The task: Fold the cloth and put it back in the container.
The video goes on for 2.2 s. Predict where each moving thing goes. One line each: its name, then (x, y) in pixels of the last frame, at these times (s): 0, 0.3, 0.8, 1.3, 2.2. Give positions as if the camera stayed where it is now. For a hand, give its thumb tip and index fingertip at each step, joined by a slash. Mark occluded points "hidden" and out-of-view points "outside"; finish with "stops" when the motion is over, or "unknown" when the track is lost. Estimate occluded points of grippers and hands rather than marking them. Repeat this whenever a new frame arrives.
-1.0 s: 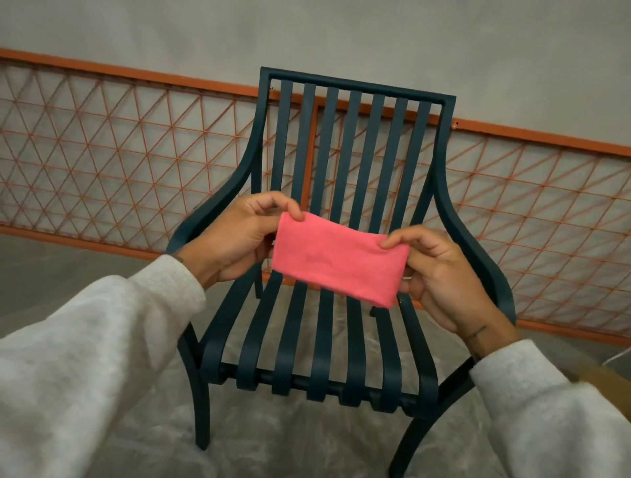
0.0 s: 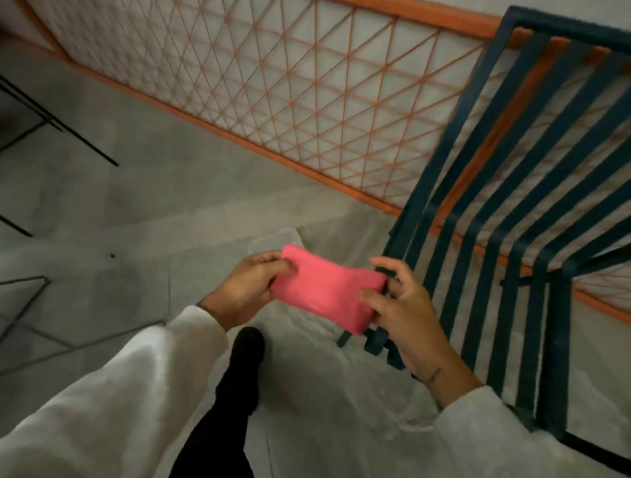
pink folded cloth: (327, 289) (265, 228) (268, 245) (269, 250) (276, 252)
left hand: (294, 275)/(304, 265) (244, 225)/(247, 220) (248, 252)/(256, 243) (258, 258)/(261, 253) (253, 250)/(255, 248)
right hand: (360, 294)/(366, 260) (289, 230)/(302, 213) (287, 247)/(281, 239) (287, 249)/(284, 247) (304, 273)/(303, 276)

